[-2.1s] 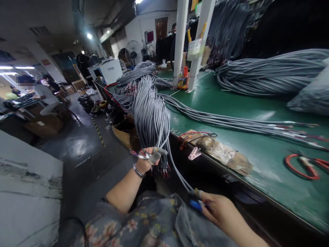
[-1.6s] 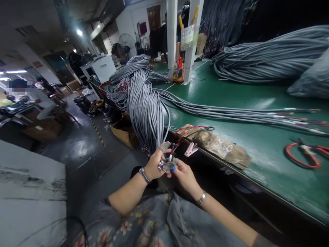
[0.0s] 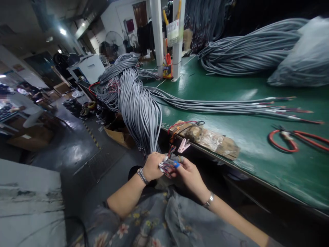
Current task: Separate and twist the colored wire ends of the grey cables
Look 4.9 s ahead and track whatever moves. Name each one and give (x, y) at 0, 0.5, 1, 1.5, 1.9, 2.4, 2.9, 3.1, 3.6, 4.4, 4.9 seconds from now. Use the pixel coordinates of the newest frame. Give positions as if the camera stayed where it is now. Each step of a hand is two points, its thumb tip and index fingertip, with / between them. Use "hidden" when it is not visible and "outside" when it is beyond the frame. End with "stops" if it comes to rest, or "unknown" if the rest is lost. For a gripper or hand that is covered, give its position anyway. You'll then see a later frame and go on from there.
bunch of grey cables with colored wire ends: (163, 163) (166, 164) (166, 163) (161, 157) (164, 160) (161, 156) (162, 156) (161, 154) (159, 152) (166, 149) (165, 151)
left hand: (173, 166)/(166, 166) (173, 168)/(164, 169) (172, 168)/(167, 169) (174, 157)/(171, 160) (172, 165)/(167, 167) (176, 160)/(168, 164) (178, 160)/(170, 164) (175, 155)/(169, 163) (172, 155)/(167, 164) (183, 156)/(173, 161) (180, 158)/(172, 162)
right hand: (172, 161)/(171, 163) (172, 160)/(173, 160) (173, 158)/(175, 161) (173, 165)/(175, 171) (171, 158)/(173, 160) (182, 158)/(174, 161) (174, 157)/(175, 160) (175, 157)/(176, 162) (192, 151)/(184, 157) (187, 138)/(177, 145) (195, 140)/(180, 144)

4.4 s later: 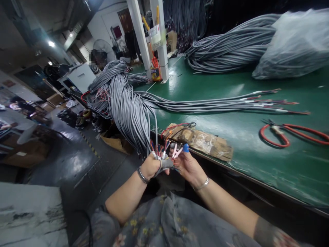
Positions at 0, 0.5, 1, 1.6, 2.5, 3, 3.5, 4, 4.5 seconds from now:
bunch of grey cables with colored wire ends: (160, 156) (159, 158) (160, 163) (160, 166) (157, 161) (158, 162) stops
left hand: (177, 163)/(168, 168) (175, 165)/(167, 170) (176, 162)/(172, 174) (173, 164)/(170, 176) (171, 160)/(168, 172) (171, 160)/(168, 172) (169, 162)/(167, 172) (171, 159)/(168, 170) (171, 161)/(169, 171)
right hand: (180, 143)/(171, 150) (188, 144)/(174, 149) (183, 147)/(173, 152) (187, 146)/(174, 149) (184, 147)/(172, 149) (182, 146)/(173, 148) (184, 146)/(175, 148) (179, 146)/(173, 149) (182, 148)/(173, 150)

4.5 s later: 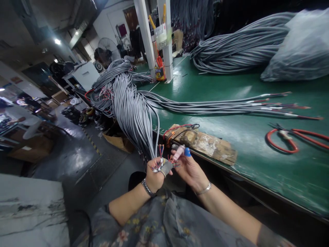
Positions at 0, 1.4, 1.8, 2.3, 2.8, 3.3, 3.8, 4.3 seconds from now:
right hand: (185, 149)/(175, 151) (171, 165)/(173, 167) (170, 163)/(173, 164) (186, 153)/(177, 158) (181, 149)/(173, 151) (182, 148)/(173, 151) (183, 149)/(175, 152) (185, 148)/(173, 150)

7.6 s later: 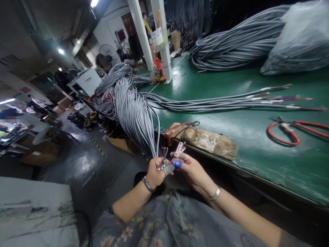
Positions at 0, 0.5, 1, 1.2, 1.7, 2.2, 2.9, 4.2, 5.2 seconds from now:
left hand: (178, 164)/(171, 173) (176, 166)/(172, 171) (173, 159)/(172, 168) (178, 159)/(175, 166) (179, 160)/(176, 169) (175, 165)/(173, 171) (178, 167)/(174, 173) (174, 161)/(171, 171) (174, 160)/(172, 170)
right hand: (171, 161)/(171, 156) (170, 161)/(173, 159) (185, 148)/(177, 154) (185, 145)/(176, 155) (185, 142)/(174, 146) (178, 164)/(175, 165) (178, 168)/(176, 164) (185, 160)/(182, 164) (180, 164)/(179, 169)

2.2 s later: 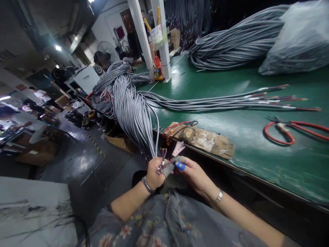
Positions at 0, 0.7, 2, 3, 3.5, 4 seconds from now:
left hand: (173, 165)/(171, 171) (176, 166)/(172, 172) (172, 161)/(169, 170) (172, 159)/(170, 170) (172, 161)/(170, 170) (171, 158)/(170, 170)
right hand: (176, 163)/(173, 164) (176, 167)/(174, 163) (183, 160)/(180, 163) (178, 163)/(177, 168) (177, 164)/(179, 164) (178, 163)/(180, 165)

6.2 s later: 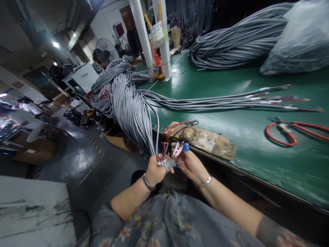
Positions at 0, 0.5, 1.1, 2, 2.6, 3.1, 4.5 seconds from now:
bunch of grey cables with colored wire ends: (163, 159) (157, 161) (161, 161) (164, 170) (162, 165) (161, 165) (159, 158)
left hand: (177, 159)/(173, 172) (171, 156)/(171, 170) (172, 157)/(172, 167) (178, 174)/(168, 178) (178, 170)/(171, 176) (177, 169)/(171, 176) (174, 160)/(170, 169)
right hand: (183, 143)/(173, 146) (183, 143)/(174, 145) (182, 146)/(172, 148) (171, 165)/(173, 167) (172, 164)/(174, 166) (172, 166)/(172, 167) (184, 147)/(174, 152)

